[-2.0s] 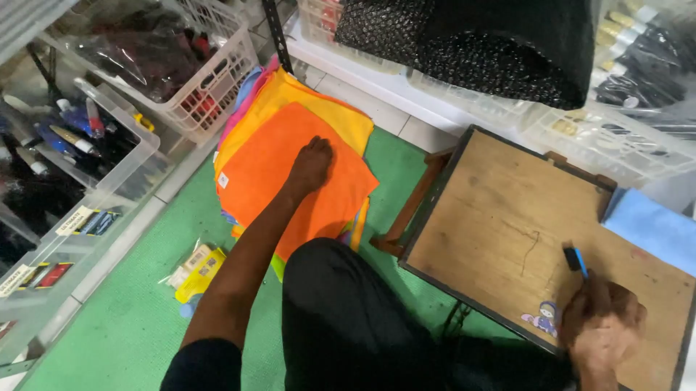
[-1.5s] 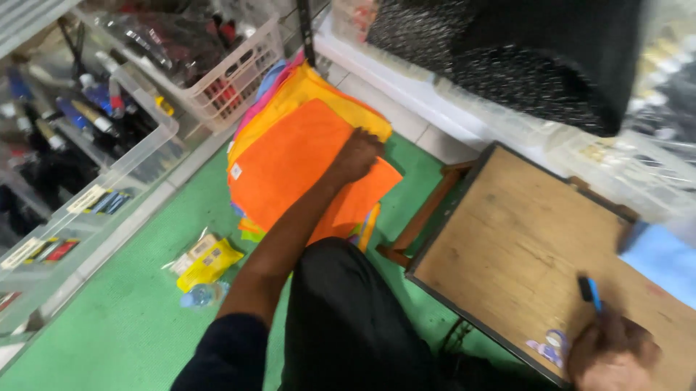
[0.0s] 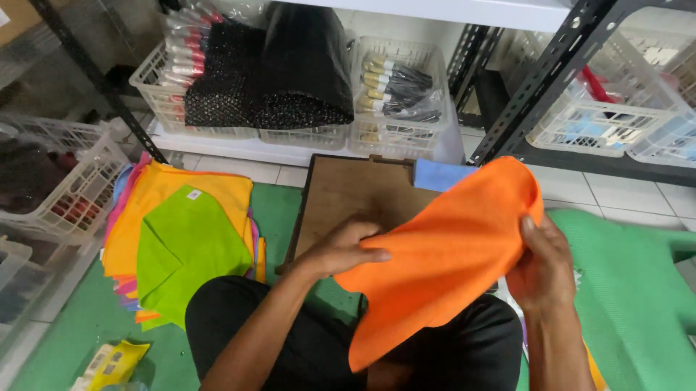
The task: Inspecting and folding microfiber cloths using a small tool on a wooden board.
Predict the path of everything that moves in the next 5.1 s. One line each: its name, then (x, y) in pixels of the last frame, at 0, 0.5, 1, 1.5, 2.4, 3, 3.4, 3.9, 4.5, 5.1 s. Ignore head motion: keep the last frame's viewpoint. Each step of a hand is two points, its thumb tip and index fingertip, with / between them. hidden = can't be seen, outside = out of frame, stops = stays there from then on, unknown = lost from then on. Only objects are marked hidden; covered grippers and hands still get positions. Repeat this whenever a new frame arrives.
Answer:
orange microfiber cloth: (446, 255) (420, 292) (377, 253) (374, 246) (407, 280) (396, 249) (391, 247) (386, 245) (391, 238) (395, 243)
blue toothbrush with black bristles: hidden (458, 231) (456, 230) (445, 223) (513, 239) (465, 210) (457, 204) (429, 214) (366, 228) (339, 216)
left hand: (390, 254)/(365, 250) (315, 283)/(309, 274) (327, 213)/(316, 205) (321, 206)/(312, 217) (326, 219)/(333, 212) (333, 211)/(331, 208) (330, 208)/(324, 207) (348, 232)/(338, 206) (335, 233)/(329, 204) (338, 230)/(328, 208)
right hand: (525, 221)/(507, 195) (511, 301)/(513, 300) (459, 251)/(471, 241) (437, 232)/(451, 236) (507, 246)/(512, 248) (462, 225)/(467, 228) (458, 216)/(462, 220) (439, 233)/(439, 220) (382, 250)/(375, 236) (355, 231)/(352, 215)

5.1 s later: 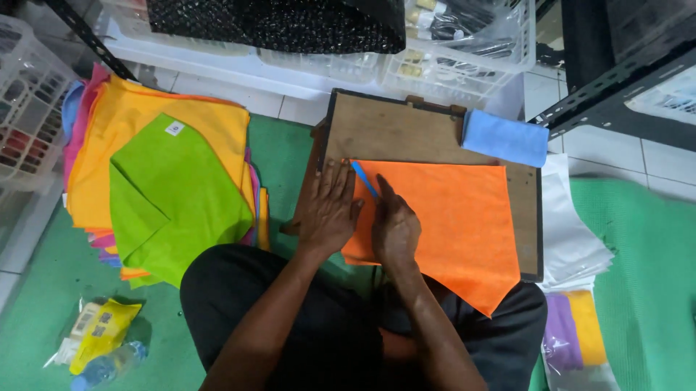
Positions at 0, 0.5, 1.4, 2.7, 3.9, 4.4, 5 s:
orange microfiber cloth: (435, 223) (428, 222) (426, 224) (425, 221) (431, 223) (422, 222) (428, 198)
blue toothbrush with black bristles: (367, 182) (505, 182) (498, 193) (480, 185) (556, 234) (509, 175) (517, 143)
left hand: (365, 200)/(353, 169) (362, 199)/(356, 166) (358, 201)/(354, 168) (358, 201)/(357, 166) (367, 199)/(355, 168) (360, 179)/(351, 170) (376, 137)/(376, 98)
right hand: (383, 200)/(380, 178) (503, 204)/(507, 184) (503, 221)/(494, 208) (494, 211)/(485, 186) (560, 257)/(565, 243) (496, 189)/(502, 193) (506, 164)/(522, 154)

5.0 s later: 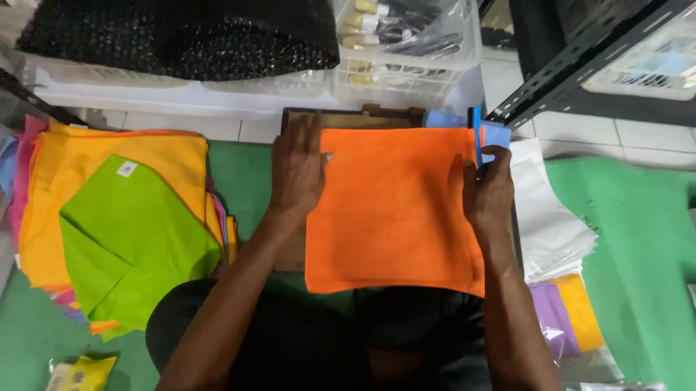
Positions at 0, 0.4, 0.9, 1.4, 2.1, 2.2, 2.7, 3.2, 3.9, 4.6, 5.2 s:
orange microfiber cloth: (394, 210) (398, 208) (397, 205) (394, 206) (392, 207) (390, 206) (390, 206) (392, 209) (396, 184) stops
blue toothbrush with black bristles: (477, 141) (370, 207) (356, 213) (385, 225) (409, 235) (475, 241) (456, 257) (489, 194) (495, 116) (528, 245) (482, 258)
left hand: (331, 155)/(323, 116) (347, 223)/(331, 186) (347, 220)/(333, 184) (347, 219)/(335, 183) (343, 218)/(332, 184) (343, 219)/(331, 184) (343, 220)/(331, 186) (328, 155)/(325, 130) (332, 119)/(320, 83) (349, 238)/(341, 201) (351, 238)/(342, 201)
right hand: (470, 164)/(484, 152) (392, 244)/(383, 224) (381, 256)/(367, 226) (402, 269)/(394, 255) (423, 279)/(421, 253) (481, 280)/(484, 260) (470, 301)/(465, 285) (477, 205)/(484, 201) (484, 136)/(504, 127) (520, 280)/(525, 255) (486, 296)/(487, 272)

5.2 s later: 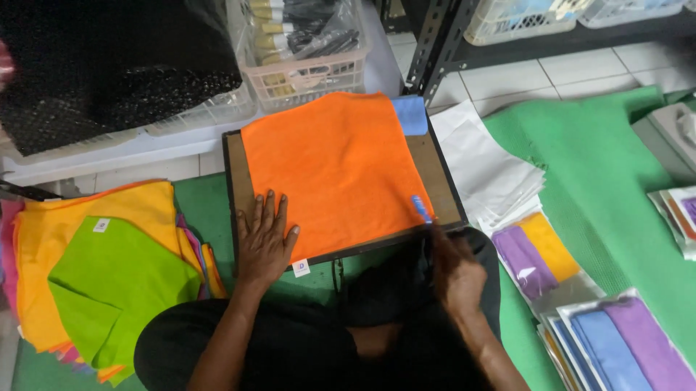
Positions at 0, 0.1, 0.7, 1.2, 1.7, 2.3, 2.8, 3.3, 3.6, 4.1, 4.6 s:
orange microfiber cloth: (335, 174) (334, 172) (337, 172) (337, 172) (322, 163) (346, 169) (411, 200) (359, 247) (361, 231) (349, 215) (361, 209)
blue toothbrush with black bristles: (424, 214) (393, 227) (308, 236) (271, 153) (284, 135) (295, 256) (563, 225) (503, 136) (401, 137) (381, 147) (279, 189)
left hand: (300, 227)/(286, 197) (300, 226)/(287, 196) (282, 303)/(272, 256) (279, 278)/(276, 254) (266, 268)/(267, 255) (291, 237)/(277, 220) (304, 250)/(302, 245) (246, 224)/(243, 223) (270, 182)/(265, 187) (273, 206)/(271, 192) (280, 210)/(250, 189)
right hand: (436, 246)/(432, 225) (415, 257)/(404, 234) (343, 238)/(319, 230) (296, 144)/(277, 147) (308, 142)/(307, 144) (286, 233)/(283, 231) (502, 167)/(511, 169) (470, 140)/(478, 143) (408, 146)/(411, 145) (393, 173)/(391, 160) (297, 201)/(292, 190)

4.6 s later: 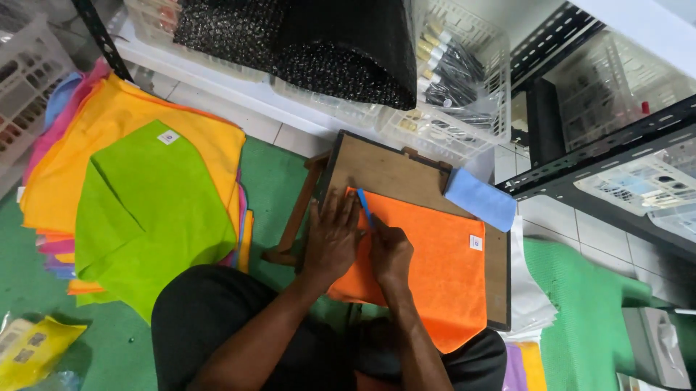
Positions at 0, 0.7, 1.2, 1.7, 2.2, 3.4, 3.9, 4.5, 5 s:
orange microfiber cloth: (419, 266) (407, 260) (404, 260) (399, 262) (406, 262) (403, 263) (393, 264) (402, 252) (412, 246)
blue toothbrush with black bristles: (367, 210) (460, 227) (443, 230) (479, 251) (488, 271) (515, 295) (481, 228) (503, 200) (440, 258)
left hand: (364, 231)/(357, 200) (361, 228)/(359, 196) (362, 229)/(359, 198) (358, 230)/(356, 200) (362, 229)/(359, 199) (360, 228)/(357, 201) (354, 205)/(349, 199) (366, 161)/(370, 135) (375, 249)/(374, 215)
right hand: (378, 231)/(377, 218) (472, 265)/(477, 253) (454, 265)/(447, 253) (477, 277)/(481, 258) (496, 305)/(497, 282) (515, 331)/(521, 311) (474, 242)/(479, 244) (486, 216)/(517, 208) (446, 297)/(444, 285)

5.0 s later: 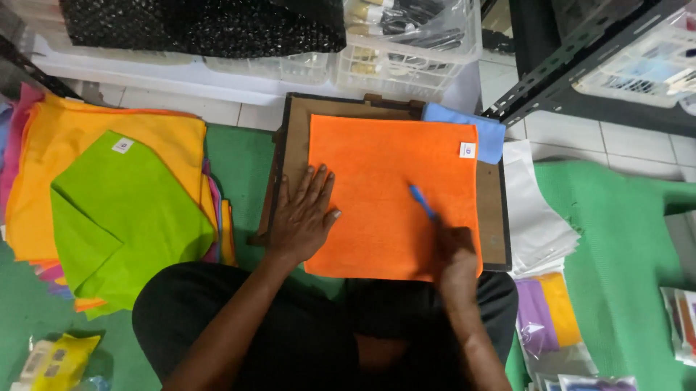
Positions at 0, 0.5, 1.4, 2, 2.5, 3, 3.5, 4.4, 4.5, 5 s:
orange microfiber cloth: (391, 198) (396, 196) (391, 198) (394, 192) (404, 174) (399, 178) (400, 176) stops
blue toothbrush with black bristles: (424, 204) (376, 212) (530, 234) (491, 141) (380, 177) (490, 200) (508, 216) (449, 242) (489, 251) (529, 274)
left hand: (341, 210)/(333, 175) (340, 207)/(335, 173) (337, 205)/(330, 174) (328, 108)/(321, 105) (355, 196)/(349, 165) (349, 201)/(345, 168) stops
right hand: (436, 243)/(432, 231) (396, 250)/(387, 231) (528, 257)/(543, 240) (482, 151)/(488, 150) (395, 218)/(390, 189) (480, 235)/(482, 209) (505, 257)/(515, 230) (459, 283)/(458, 253) (495, 298)/(500, 263) (516, 287)/(529, 289)

